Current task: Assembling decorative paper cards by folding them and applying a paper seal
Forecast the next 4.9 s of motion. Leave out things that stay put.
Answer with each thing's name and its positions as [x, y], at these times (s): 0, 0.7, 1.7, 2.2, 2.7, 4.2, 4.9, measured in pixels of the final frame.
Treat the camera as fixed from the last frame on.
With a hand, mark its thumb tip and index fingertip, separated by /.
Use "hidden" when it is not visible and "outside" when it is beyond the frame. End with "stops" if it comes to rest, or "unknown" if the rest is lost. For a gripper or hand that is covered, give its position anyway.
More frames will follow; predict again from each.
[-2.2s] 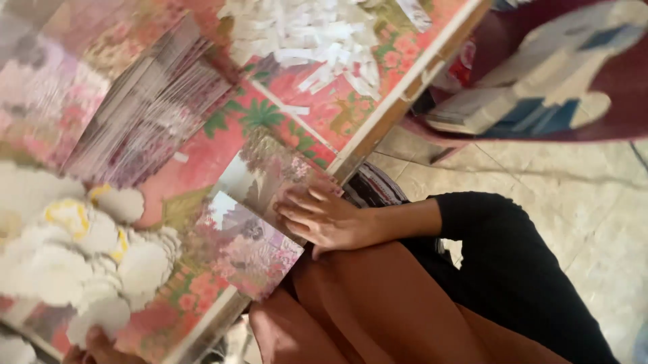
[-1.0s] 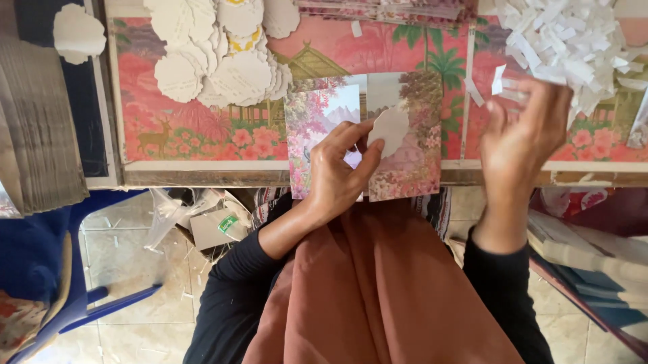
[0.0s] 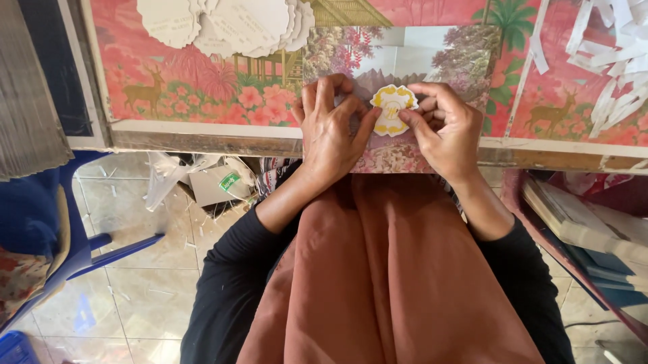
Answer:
floral gatefold card: [397, 101] [411, 126] [399, 103] [391, 109] [396, 115] hidden hidden
floral gatefold card: hidden hidden hidden hidden outside [391, 126] [391, 126]
white and gold paper seal: [393, 109] [437, 121] [393, 114] [390, 118] [388, 118] hidden hidden
white and gold paper seal: hidden hidden hidden hidden [165, 6] [425, 110] [439, 115]
left hand: [379, 111]/[357, 121] [425, 183]/[395, 137] [376, 113]/[360, 118] [381, 116]/[352, 118] [181, 21]/outside [425, 134]/[443, 112] [445, 131]/[453, 119]
right hand: [402, 109]/[413, 86] [449, 114]/[467, 91] [402, 106]/[414, 91] [420, 63]/[447, 45] outside [460, 100]/[456, 78] [487, 102]/[485, 91]

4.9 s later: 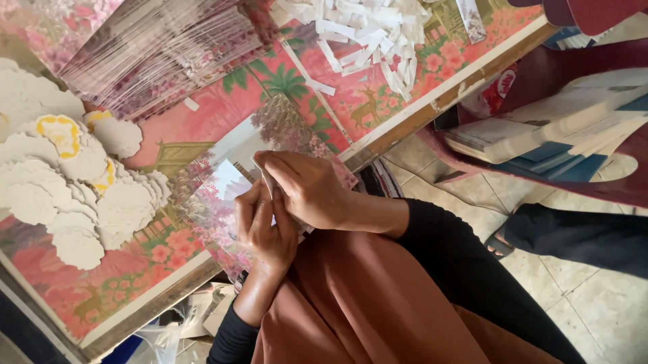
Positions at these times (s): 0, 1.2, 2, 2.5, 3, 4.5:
floral gatefold card: [261, 207] [249, 196] [255, 193] [251, 205] hidden hidden
white and gold paper seal: [267, 182] [259, 190] [254, 194] [255, 200] hidden hidden
white and gold paper seal: hidden hidden hidden [70, 244] [46, 272] [268, 194]
left hand: [275, 190]/[272, 181] [234, 200]/[235, 199] [255, 192]/[243, 210] [119, 237]/[74, 250] [71, 279]/[43, 292] [230, 221]/[232, 218]
right hand: [265, 166]/[255, 163] [272, 173]/[271, 165] [272, 174]/[265, 173] [219, 69]/[185, 50] [292, 241]/[267, 210] [267, 197]/[266, 178]

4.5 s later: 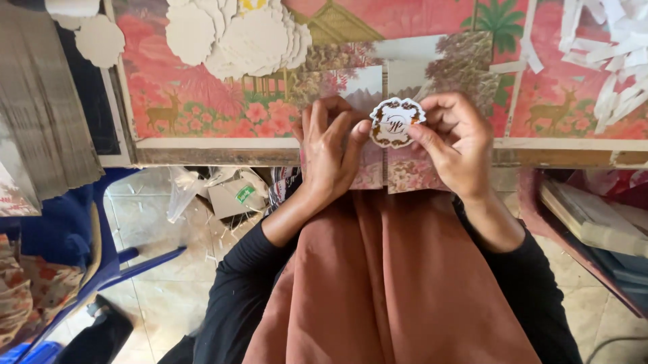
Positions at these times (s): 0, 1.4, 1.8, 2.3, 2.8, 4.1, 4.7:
white and gold paper seal: hidden [188, 27] [194, 63] [92, 34] [314, 89] [424, 97] [390, 122]
left hand: [367, 125]/[364, 123] [208, 47]/[166, 22] [217, 73]/[208, 83] [120, 38]/[62, 30] [300, 98]/[289, 86] [412, 140]/[406, 124] [379, 124]/[363, 131]

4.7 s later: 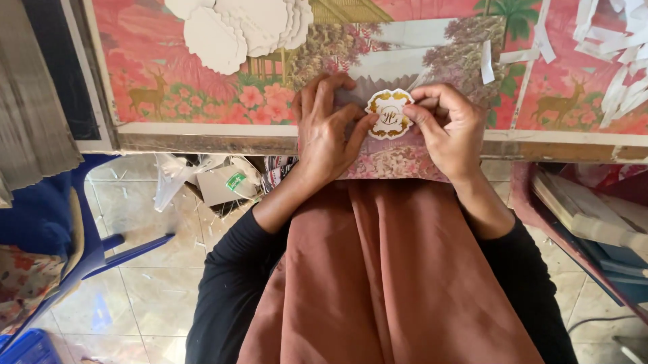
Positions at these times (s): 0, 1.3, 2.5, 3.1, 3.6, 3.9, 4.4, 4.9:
floral gatefold card: hidden outside [396, 122] [393, 117] [393, 113] [393, 113] [386, 116] [385, 115]
white and gold paper seal: [213, 38] [209, 42] [432, 106] [406, 108] [391, 114] [387, 114] stops
left hand: [377, 115]/[359, 121] [239, 50]/[173, 26] [424, 123]/[426, 120] [373, 107]/[373, 103] [378, 111]/[359, 122] [378, 111]/[356, 124] [346, 97]/[336, 105] [350, 99]/[340, 101]
right hand: [404, 104]/[413, 97] outside [468, 91]/[462, 85] [421, 107]/[427, 105] [404, 103]/[414, 94] [400, 104]/[409, 97] [357, 136]/[386, 113] [368, 127]/[391, 92]

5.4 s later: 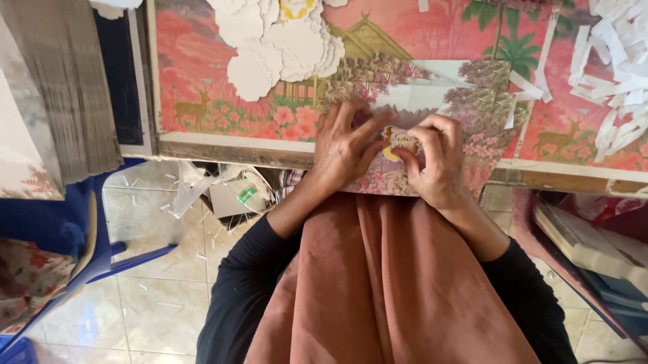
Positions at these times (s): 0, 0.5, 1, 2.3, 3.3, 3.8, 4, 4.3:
floral gatefold card: hidden hidden hidden [417, 160] [408, 148] [406, 150] [412, 151] [410, 155]
white and gold paper seal: [251, 74] [251, 74] [241, 84] [455, 141] [408, 149] [406, 155] stops
left hand: [391, 143]/[390, 118] [389, 145]/[398, 125] [252, 100]/[218, 79] [440, 149]/[423, 166] [395, 148]/[376, 154] [398, 149]/[369, 141] [396, 137]/[373, 122] [269, 69]/[224, 45]
right hand: [391, 150]/[410, 133] [401, 136]/[425, 110] unknown

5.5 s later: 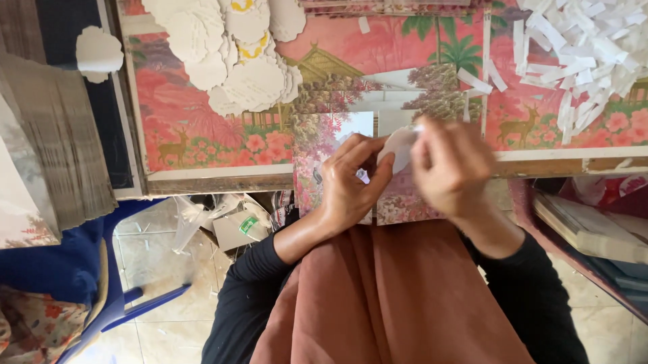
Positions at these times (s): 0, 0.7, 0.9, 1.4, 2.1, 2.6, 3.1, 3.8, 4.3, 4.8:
floral gatefold card: hidden hidden hidden hidden hidden hidden hidden hidden outside [375, 168]
white and gold paper seal: [399, 150] [376, 158] [373, 161] [374, 162] [379, 165] [374, 163] [374, 161] [374, 166] [370, 169] hidden
white and gold paper seal: hidden hidden hidden hidden hidden hidden hidden hidden [253, 85] [194, 41]
left hand: [389, 153]/[389, 144] [358, 159]/[349, 162] [362, 162]/[349, 170] [371, 178]/[353, 171] [373, 189]/[365, 170] [355, 169]/[356, 168] [359, 170]/[354, 168] [366, 173]/[358, 159] [263, 85]/[243, 65] [197, 57]/[182, 61]
right hand: [424, 130]/[423, 121] [394, 159]/[401, 142] [387, 161]/[393, 145] [389, 157]/[396, 146] [389, 157]/[392, 147] [389, 158]/[394, 148] [389, 157]/[396, 147] [400, 123]/[419, 115] outside [384, 217]/[393, 166]

